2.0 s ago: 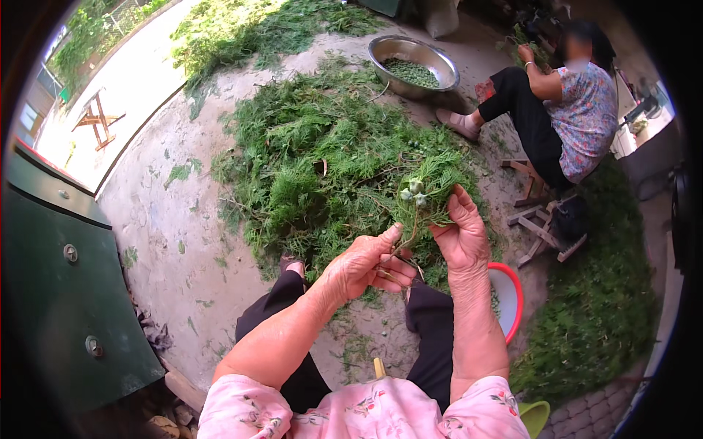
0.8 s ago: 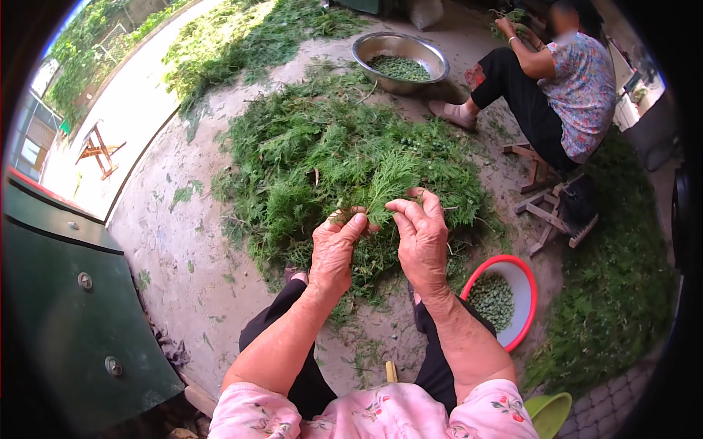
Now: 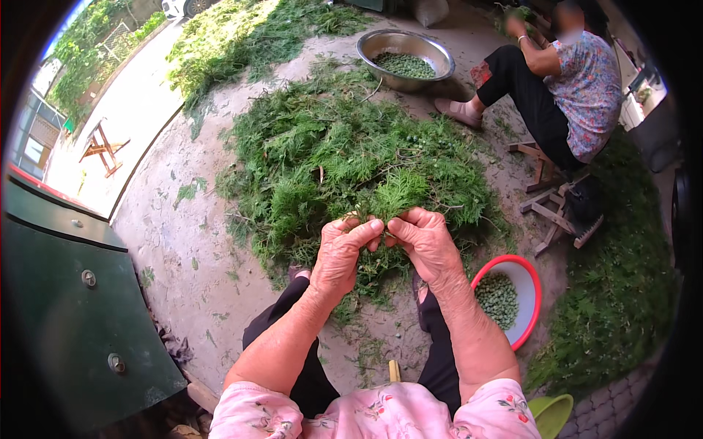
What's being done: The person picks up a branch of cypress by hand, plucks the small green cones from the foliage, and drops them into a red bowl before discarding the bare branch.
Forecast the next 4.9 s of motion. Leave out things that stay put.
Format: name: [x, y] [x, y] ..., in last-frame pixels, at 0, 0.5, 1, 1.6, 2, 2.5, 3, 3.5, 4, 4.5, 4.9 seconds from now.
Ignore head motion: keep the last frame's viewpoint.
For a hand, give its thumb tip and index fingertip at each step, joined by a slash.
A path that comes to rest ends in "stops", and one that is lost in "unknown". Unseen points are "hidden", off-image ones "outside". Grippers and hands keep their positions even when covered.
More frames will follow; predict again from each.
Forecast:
small cypress sprig: [390, 205] [388, 199] [380, 231] [356, 191] [370, 196] [358, 198] [367, 204] [372, 206] [365, 206] [356, 205] [354, 204]
left hand: [378, 222]/[377, 225] [376, 216]/[378, 230] [390, 230]/[385, 231] [330, 195]/[344, 203] [351, 204]/[351, 203] [374, 210]/[369, 205] [386, 220]/[384, 215] [387, 226]/[390, 220] [385, 219]/[383, 212] [371, 207]/[369, 209] [371, 215]/[368, 207]
right hand: [390, 223]/[385, 219] [419, 202]/[413, 201] [394, 225]/[384, 217] [404, 215]/[398, 225] [384, 222]/[383, 233] [374, 235]/[380, 230] [387, 215]/[390, 210] [397, 207]/[392, 217] [391, 215]/[392, 214] [399, 215]/[396, 211] [387, 220]/[383, 223]

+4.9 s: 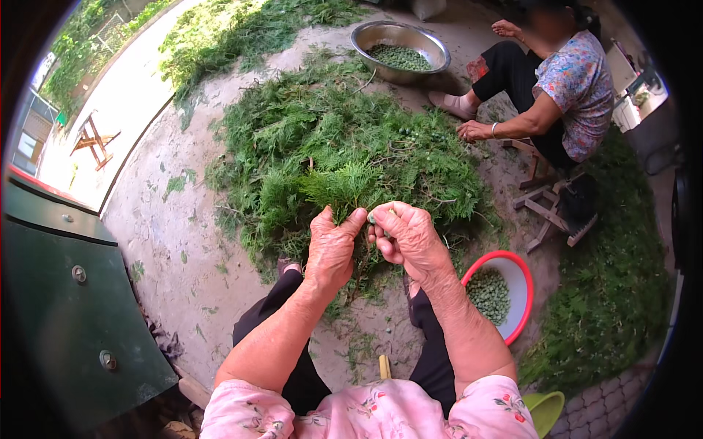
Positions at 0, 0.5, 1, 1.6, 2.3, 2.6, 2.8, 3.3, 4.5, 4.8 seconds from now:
small cypress sprig: [345, 198] [343, 193] [331, 193] [325, 188] [249, 122] hidden hidden hidden hidden hidden
bushy cypress branch with cones: hidden hidden hidden hidden hidden hidden hidden [342, 270] [349, 274] [361, 238]
left hand: [363, 209]/[359, 201] [332, 193]/[332, 198] [307, 183]/[324, 183] [323, 187]/[335, 184] [271, 182]/[281, 176] [260, 178]/[271, 173] [208, 182]/[217, 180] [219, 181]/[228, 178] [299, 193]/[305, 193] [373, 261]/[344, 223]
right hand: [379, 214]/[375, 217] [473, 216]/[468, 212] [520, 281]/[521, 279] [376, 241]/[372, 236] [310, 161]/[320, 147] [338, 201]/[336, 196] [385, 228]/[384, 227] [347, 287]/[345, 275] [382, 262]/[379, 255] [387, 224]/[385, 214]

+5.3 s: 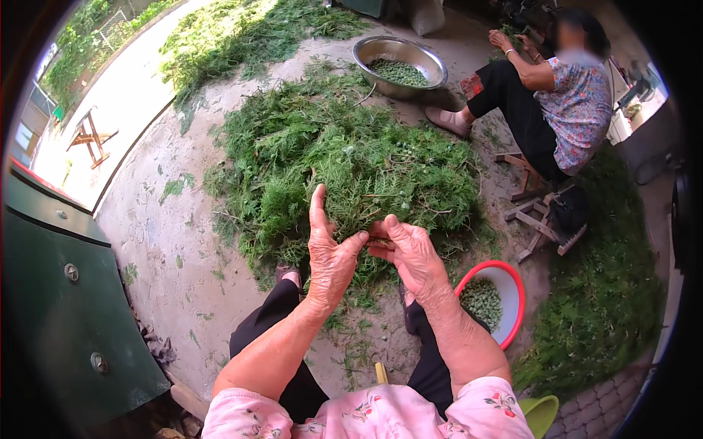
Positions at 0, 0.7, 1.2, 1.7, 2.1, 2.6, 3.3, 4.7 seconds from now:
bushy cypress branch with cones: [360, 203] [362, 209] [356, 211] [356, 208] [351, 211] [358, 213] [346, 214] [333, 215]
left hand: [365, 236]/[329, 187] [352, 199]/[371, 205] [361, 208]/[369, 210] [375, 229]/[361, 217] [374, 233]/[354, 216] [367, 222]/[373, 220] [364, 212]/[368, 213] [353, 208]/[339, 195]
right hand: [391, 218]/[374, 225] [385, 229]/[385, 234] [385, 230]/[389, 213] [421, 202]/[418, 193] [392, 216]/[392, 218] [386, 221]/[390, 214] [389, 223]/[387, 216] [396, 219]/[401, 208]

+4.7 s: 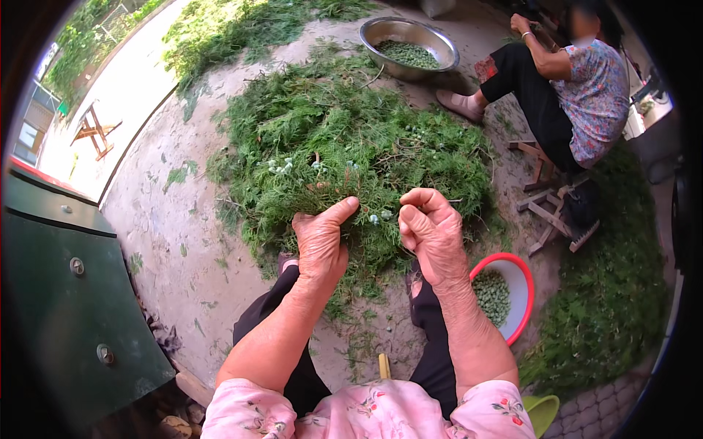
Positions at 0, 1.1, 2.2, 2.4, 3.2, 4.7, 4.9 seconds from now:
bushy cypress branch with cones: [332, 206] [340, 206] [364, 207] [370, 206] [372, 216] [372, 228] [366, 223]
left hand: [352, 200]/[338, 186] [354, 199]/[341, 186] [373, 205]/[369, 197] [376, 204]/[374, 194] [388, 217]/[383, 207] [391, 224]/[389, 214] [379, 211]/[377, 206]
right hand: [399, 213]/[404, 201] [411, 206]/[408, 197] [426, 194]/[420, 191] [408, 205]/[411, 187] [394, 214]/[397, 201] [435, 190]/[423, 202] [429, 193]/[417, 193]

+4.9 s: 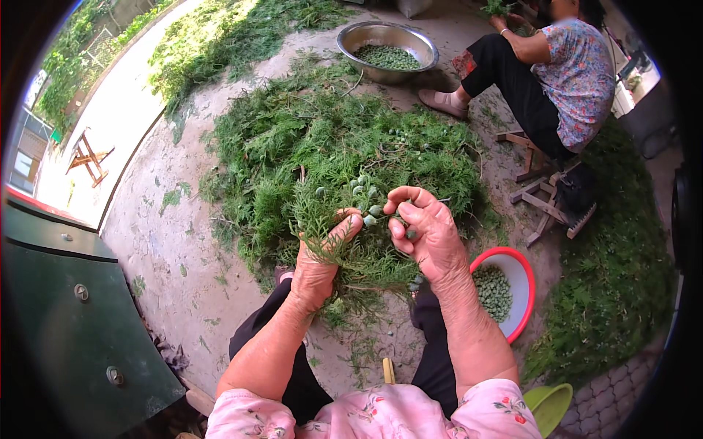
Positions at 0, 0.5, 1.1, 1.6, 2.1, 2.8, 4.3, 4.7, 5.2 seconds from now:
handful of small green cones: [410, 230] [395, 223] [411, 223] [390, 235] [392, 233] [395, 229] [411, 217] [406, 228] [398, 232]
left hand: [357, 220]/[356, 214] [360, 222]/[359, 216] [345, 219]/[335, 206] [350, 222]/[348, 208] [364, 228]/[360, 215] [353, 225]/[353, 218] [364, 227]/[356, 219] [370, 232]/[363, 223] [367, 231]/[361, 223]
right hand: [405, 198]/[395, 198] [368, 227]/[376, 213] [424, 195]/[408, 200] [381, 213]/[372, 212] [382, 215]/[380, 204] [399, 212]/[390, 208] [401, 210]/[397, 202] [405, 206]/[398, 203] [401, 207]/[390, 214]

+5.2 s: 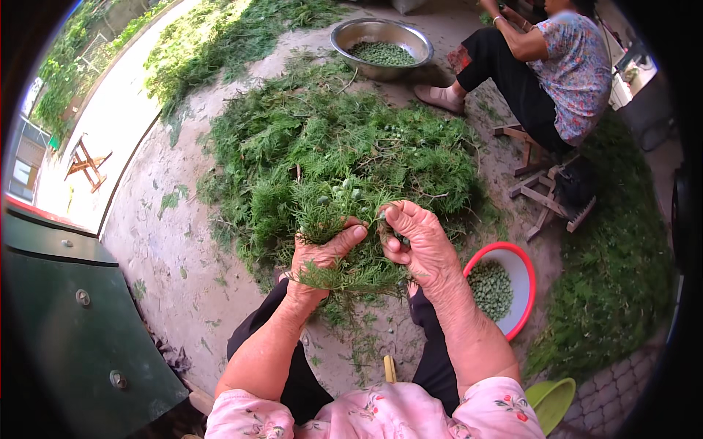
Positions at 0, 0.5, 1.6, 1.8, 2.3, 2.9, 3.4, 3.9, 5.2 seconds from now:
bushy cypress branch with cones: [341, 233] [336, 240] [351, 243] [359, 250] [357, 286] [383, 323] [363, 347] [337, 370] [362, 368]
handful of small green cones: [393, 230] [415, 227] hidden hidden [518, 275] hidden hidden hidden hidden
left hand: [361, 231]/[356, 223] [346, 228]/[346, 225] [364, 238]/[363, 235] [371, 245]/[370, 244] [345, 266]/[347, 263] [372, 309]/[369, 299] [361, 337]/[357, 328] [333, 360]/[333, 353] [371, 385]/[375, 367]
right hand: [396, 205]/[384, 212] [412, 203]/[407, 202] [394, 212]/[389, 208] [424, 208]/[418, 205] [525, 256]/[519, 257] [529, 303]/[531, 302] [502, 323]/[495, 317] [390, 382]/[386, 368] [398, 366]/[391, 356]

